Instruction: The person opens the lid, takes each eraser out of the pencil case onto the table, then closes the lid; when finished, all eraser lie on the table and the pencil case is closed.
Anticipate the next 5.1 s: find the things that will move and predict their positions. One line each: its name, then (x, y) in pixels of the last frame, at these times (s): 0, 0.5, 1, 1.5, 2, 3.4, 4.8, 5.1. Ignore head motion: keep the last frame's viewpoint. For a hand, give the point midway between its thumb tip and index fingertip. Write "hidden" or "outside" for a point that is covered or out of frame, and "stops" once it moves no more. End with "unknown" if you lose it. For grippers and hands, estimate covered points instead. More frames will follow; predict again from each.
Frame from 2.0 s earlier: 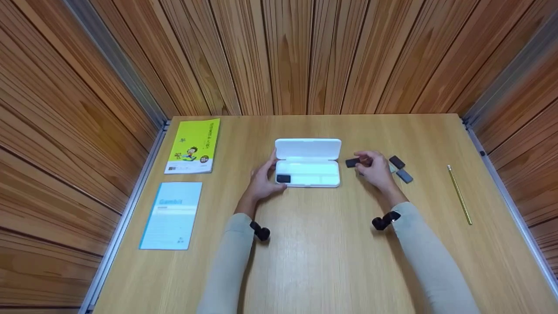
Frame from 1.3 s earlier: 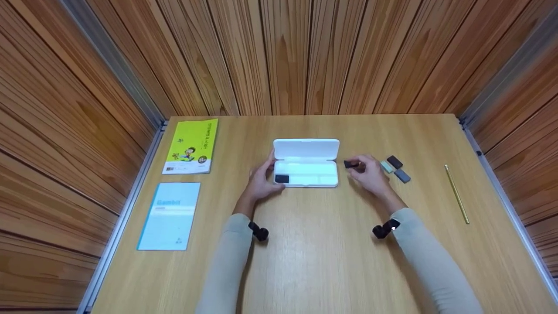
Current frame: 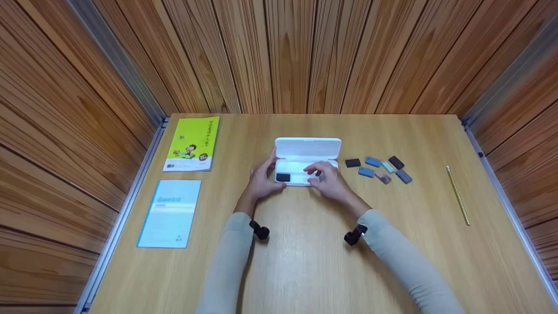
black eraser: (283, 177) (283, 177) (283, 177) (283, 177) (283, 177) (286, 174) (338, 165) (347, 169)
right hand: (311, 176) (302, 176) (295, 178) (293, 178) (291, 177) (294, 175) (345, 166) (354, 171)

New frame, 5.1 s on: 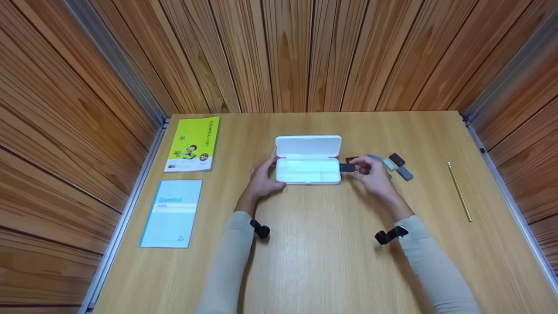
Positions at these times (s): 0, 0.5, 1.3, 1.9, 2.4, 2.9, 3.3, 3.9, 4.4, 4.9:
black eraser: (347, 167) (354, 176) (356, 181) stops
right hand: (355, 169) (362, 177) (363, 181) (361, 176) (353, 163) (346, 146) (341, 140) (338, 142) stops

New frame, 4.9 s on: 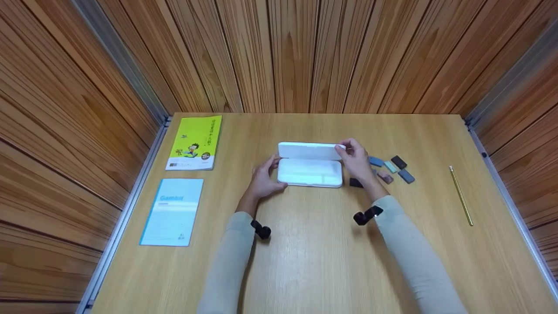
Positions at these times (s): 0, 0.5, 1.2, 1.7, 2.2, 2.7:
right hand: (341, 146) (341, 150) (337, 167) (335, 175) stops

